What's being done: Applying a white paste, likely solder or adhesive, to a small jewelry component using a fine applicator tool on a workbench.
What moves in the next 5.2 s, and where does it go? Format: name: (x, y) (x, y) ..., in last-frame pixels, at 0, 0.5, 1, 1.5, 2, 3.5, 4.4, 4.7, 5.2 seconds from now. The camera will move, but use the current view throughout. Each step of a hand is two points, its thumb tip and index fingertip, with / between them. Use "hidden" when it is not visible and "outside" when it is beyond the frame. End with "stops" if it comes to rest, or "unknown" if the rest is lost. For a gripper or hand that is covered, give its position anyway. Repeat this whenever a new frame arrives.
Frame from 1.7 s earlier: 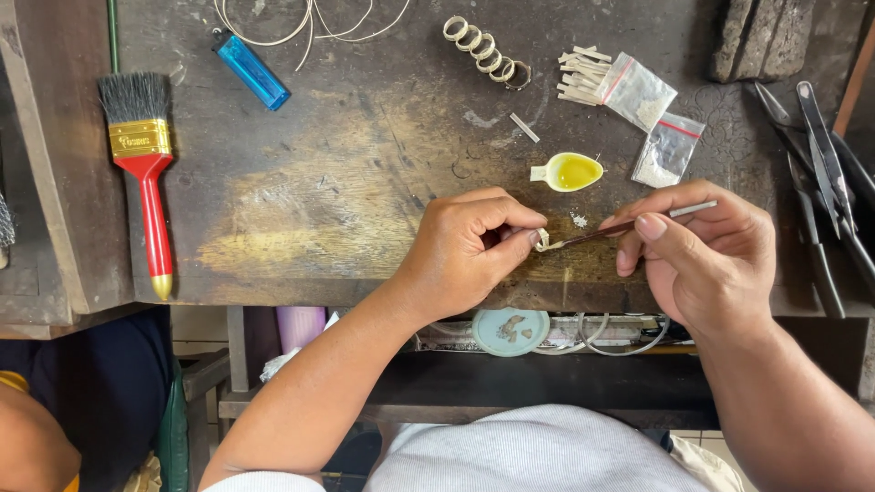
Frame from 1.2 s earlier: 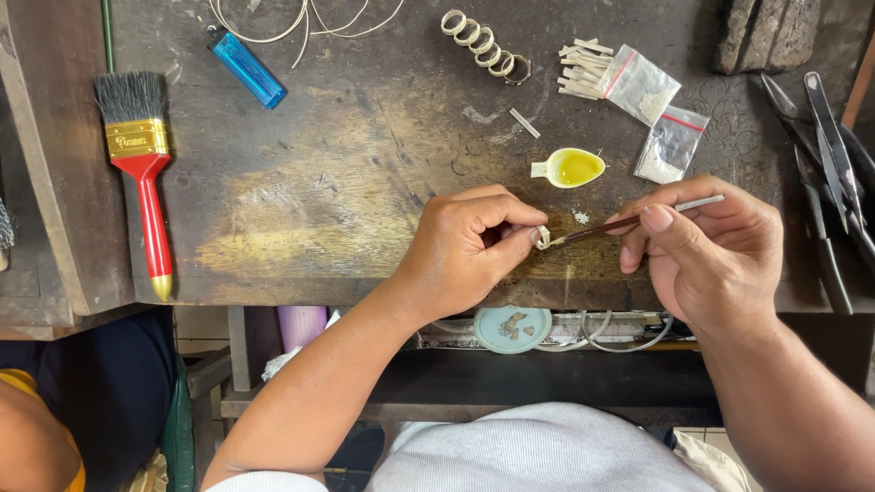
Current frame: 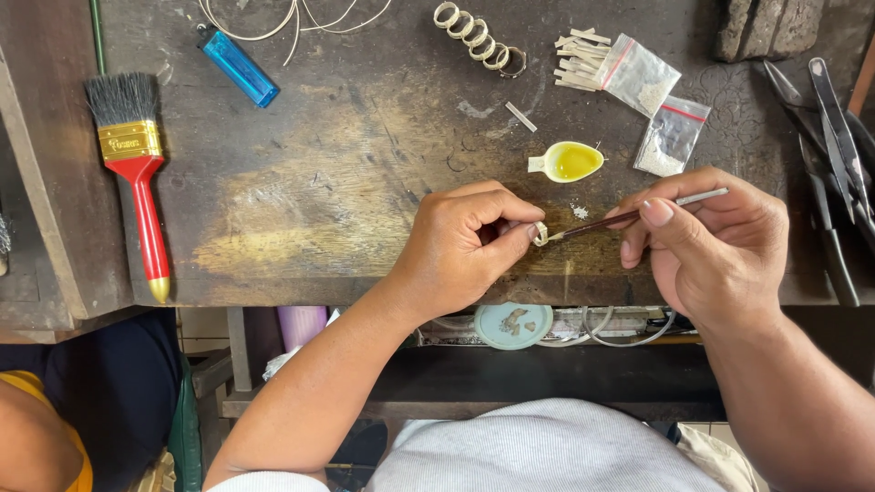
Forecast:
thin maroon applicator brush with silver end: (634, 216) (633, 219) (631, 219) (634, 219) (640, 217) (636, 220) (637, 219) (673, 195) (659, 185)
right hand: (647, 206)/(640, 209) (644, 212)/(640, 210) (640, 213)/(639, 212) (643, 213)/(639, 211) (651, 209)/(647, 210) (646, 211)/(644, 212) (646, 207)/(643, 211) (672, 181)/(670, 186) (653, 177)/(658, 177)

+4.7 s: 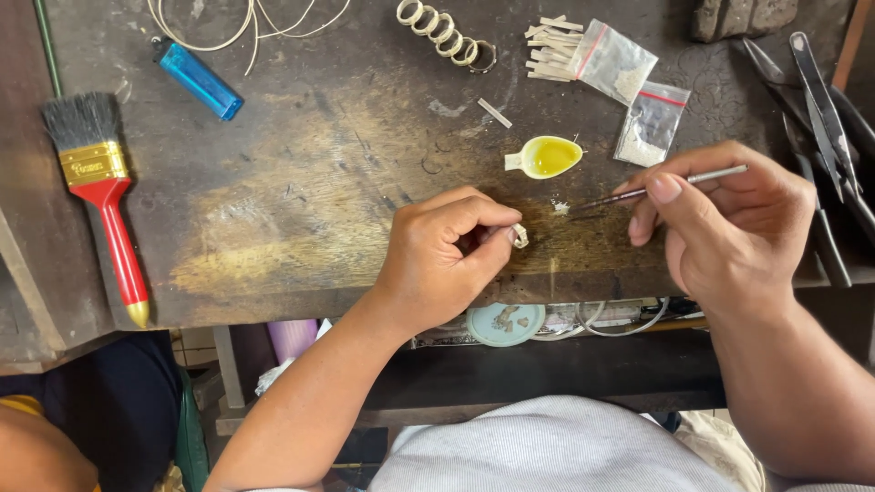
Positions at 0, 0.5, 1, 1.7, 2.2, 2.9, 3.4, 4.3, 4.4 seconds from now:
thin maroon applicator brush with silver end: (654, 189) (639, 178) (644, 176) (617, 207) stops
right hand: (652, 174)/(650, 179) (632, 171)/(638, 170) (641, 164)/(643, 171) (628, 206)/(622, 201) (625, 206)/(620, 201) (626, 207)/(620, 199) (626, 208)/(621, 200) (625, 208)/(621, 200) (631, 208)/(630, 201)

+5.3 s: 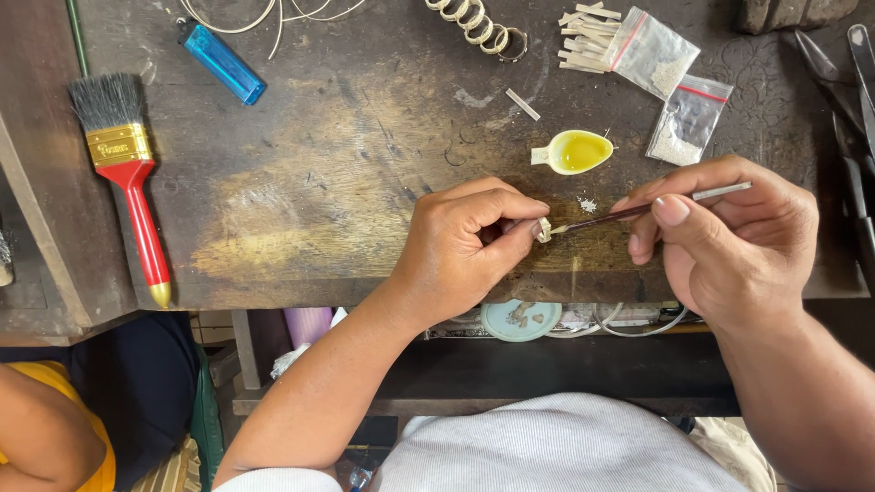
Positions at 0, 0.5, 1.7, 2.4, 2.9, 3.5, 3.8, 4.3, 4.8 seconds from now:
small silver ring: (543, 230) (541, 229) (542, 231) (544, 233) (541, 233) (562, 225) stops
thin maroon applicator brush with silver end: (651, 208) (647, 215) (645, 214) (691, 153) (679, 153) (722, 152) (693, 190) (664, 199) (669, 196)
left hand: (537, 221)/(546, 213) (535, 221)/(545, 215) (537, 222)/(546, 216) (539, 227)/(550, 219) (531, 229)/(548, 216) (552, 236)/(559, 229) (549, 229)/(556, 227) (550, 222)/(557, 223) (549, 224)/(558, 221)
right hand: (657, 202)/(658, 201) (654, 209)/(654, 205) (654, 207)/(657, 207) (696, 140)/(694, 147) (688, 137)/(673, 150) (730, 138)/(718, 144) (708, 176)/(694, 183) (666, 192)/(658, 195) (670, 186)/(662, 189)

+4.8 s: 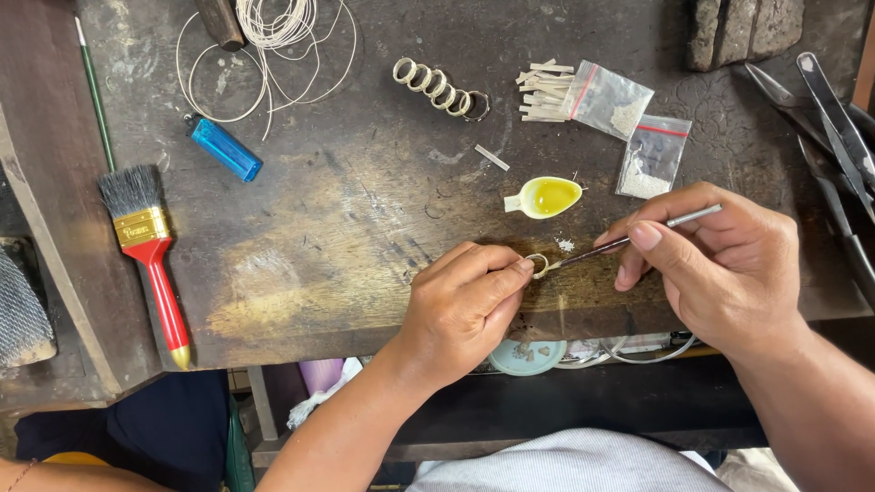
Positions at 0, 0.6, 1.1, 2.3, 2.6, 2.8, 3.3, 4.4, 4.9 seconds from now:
small silver ring: (536, 265) (537, 267) (535, 266) (518, 252) (519, 252) (522, 255) (529, 264) stops
thin maroon applicator brush with silver end: (633, 238) (651, 201) (645, 197) (615, 267) (625, 263) (650, 230) (636, 224) (638, 223) (646, 233)
left hand: (524, 270)/(530, 268) (529, 273)/(532, 271) (527, 272)/(527, 272) (511, 261)/(514, 260) (512, 263)/(517, 258) (521, 262)/(518, 269) (523, 269)/(522, 274) stops
right hand: (632, 229)/(627, 231) (653, 187)/(655, 189) (646, 187)/(648, 183) (607, 264)/(615, 259) (612, 260)/(624, 256) (655, 226)/(654, 219) (630, 212)/(636, 214) (636, 210)/(636, 211) (661, 221)/(653, 225)

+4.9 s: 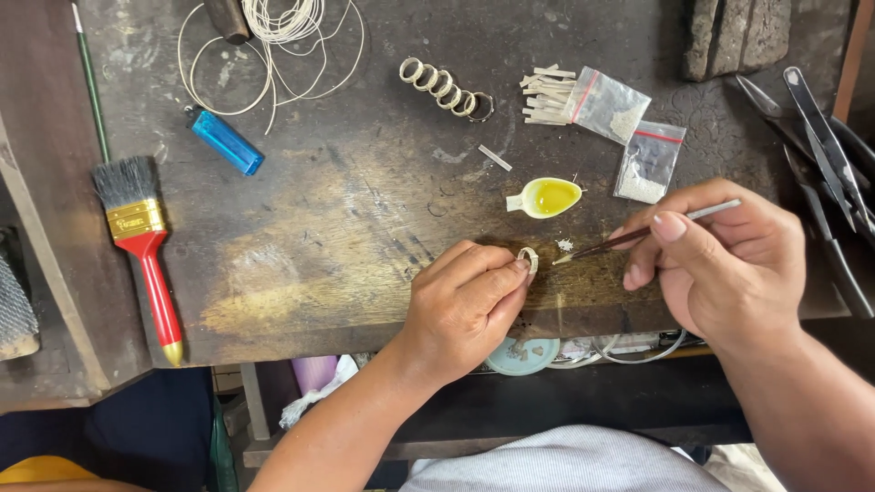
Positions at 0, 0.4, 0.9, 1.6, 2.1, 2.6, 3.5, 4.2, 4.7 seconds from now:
thin maroon applicator brush with silver end: (645, 232) (624, 240) stops
right hand: (660, 221)/(651, 225) (636, 237)/(625, 237) (637, 234)/(630, 236) stops

